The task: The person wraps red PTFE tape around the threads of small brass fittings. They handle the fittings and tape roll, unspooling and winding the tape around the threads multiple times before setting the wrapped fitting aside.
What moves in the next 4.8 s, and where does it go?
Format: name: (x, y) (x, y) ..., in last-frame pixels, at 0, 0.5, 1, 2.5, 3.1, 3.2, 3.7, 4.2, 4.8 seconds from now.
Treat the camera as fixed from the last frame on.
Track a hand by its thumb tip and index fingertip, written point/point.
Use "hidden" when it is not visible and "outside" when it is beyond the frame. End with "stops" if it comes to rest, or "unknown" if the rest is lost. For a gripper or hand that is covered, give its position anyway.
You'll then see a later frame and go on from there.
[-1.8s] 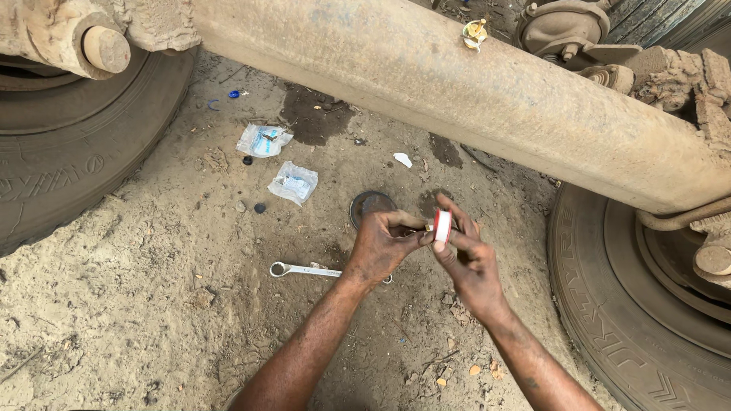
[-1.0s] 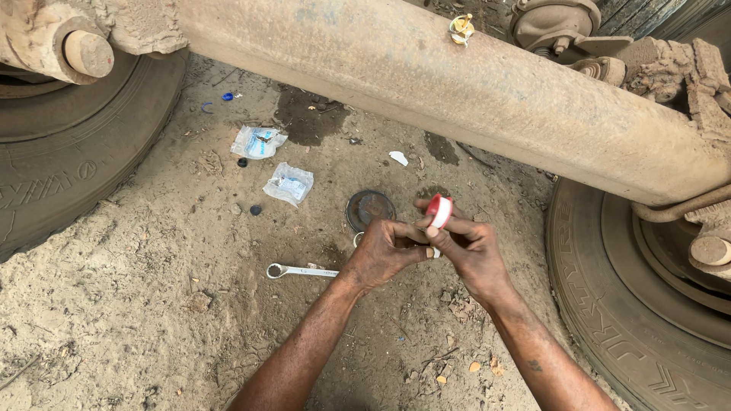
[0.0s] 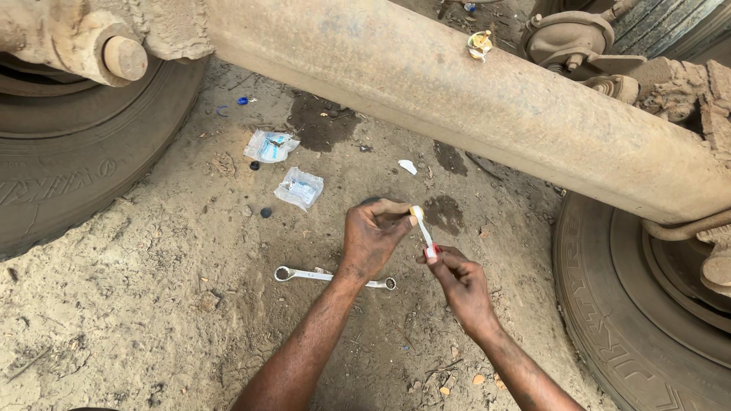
red spool of white PTFE tape: (431, 253) (434, 263) (469, 230) (439, 221) (446, 221) (448, 224) (443, 231) (442, 237) (419, 258)
small brass fitting: (415, 213) (414, 226) (440, 255) (431, 253) (444, 261) (443, 261) (441, 259) (437, 247) (413, 216)
left hand: (415, 219)/(412, 208) (413, 231)/(417, 223) (435, 263)/(437, 252) (425, 263)/(426, 251) (437, 270)/(441, 256) (437, 269)/(440, 256) (437, 268)/(438, 256) (433, 257)/(436, 242) (411, 222)/(408, 212)
right hand: (433, 263)/(423, 265) (433, 275)/(429, 272) (487, 232)/(457, 230) (442, 239)/(424, 249) (453, 231)/(433, 230) (452, 233)/(434, 231) (441, 260)/(431, 229) (431, 256)/(424, 248) (410, 281)/(404, 266)

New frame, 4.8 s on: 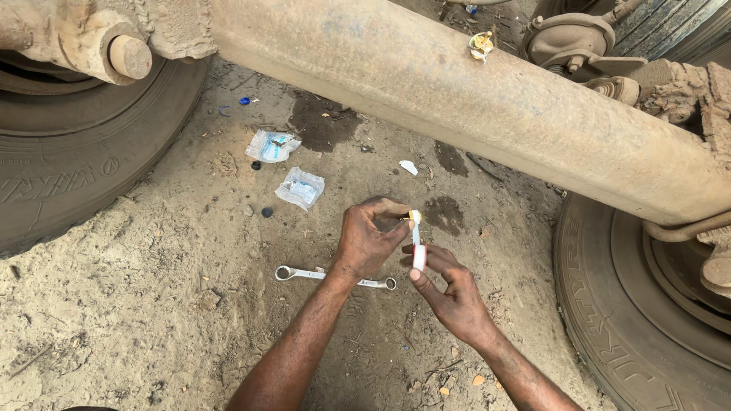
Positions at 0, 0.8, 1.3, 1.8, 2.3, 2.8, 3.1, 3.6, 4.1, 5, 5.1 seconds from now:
red spool of white PTFE tape: (419, 258) (462, 209) (450, 228) (446, 232) (417, 259) (434, 231) (455, 199) (444, 220) (426, 249) (467, 204) (471, 200)
small brass fitting: (413, 216) (439, 260) (444, 255) (442, 249) (414, 216) (423, 237) (438, 258) (440, 254) (428, 230) (434, 260) (437, 268)
left hand: (411, 222)/(409, 213) (428, 269)/(435, 258) (440, 265)/(443, 251) (438, 260)/(441, 245) (413, 224)/(411, 212) (421, 251)/(424, 235) (433, 269)/(436, 253) (440, 264)/(440, 250) (427, 242)/(426, 226) (428, 270)/(435, 258) (432, 276)/(439, 262)
right hand: (410, 281)/(404, 266) (458, 223)/(442, 218) (447, 250)/(435, 228) (443, 244)/(434, 242) (413, 278)/(404, 275) (428, 254)/(418, 252) (457, 210)/(441, 213) (456, 223)/(433, 220) (423, 257)/(411, 263) (470, 205)/(448, 205) (480, 196)/(455, 191)

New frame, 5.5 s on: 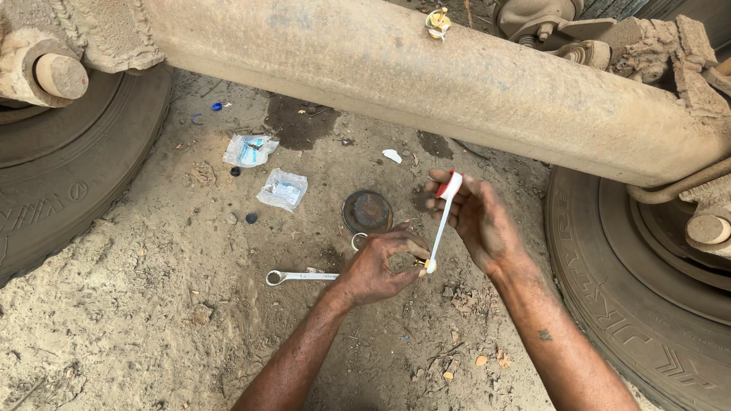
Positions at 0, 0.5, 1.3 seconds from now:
left hand: (426, 276)/(428, 262) (427, 276)/(428, 261) (424, 265)/(425, 247)
right hand: (474, 176)/(436, 180) (442, 207)/(429, 205) (433, 226)/(439, 222)

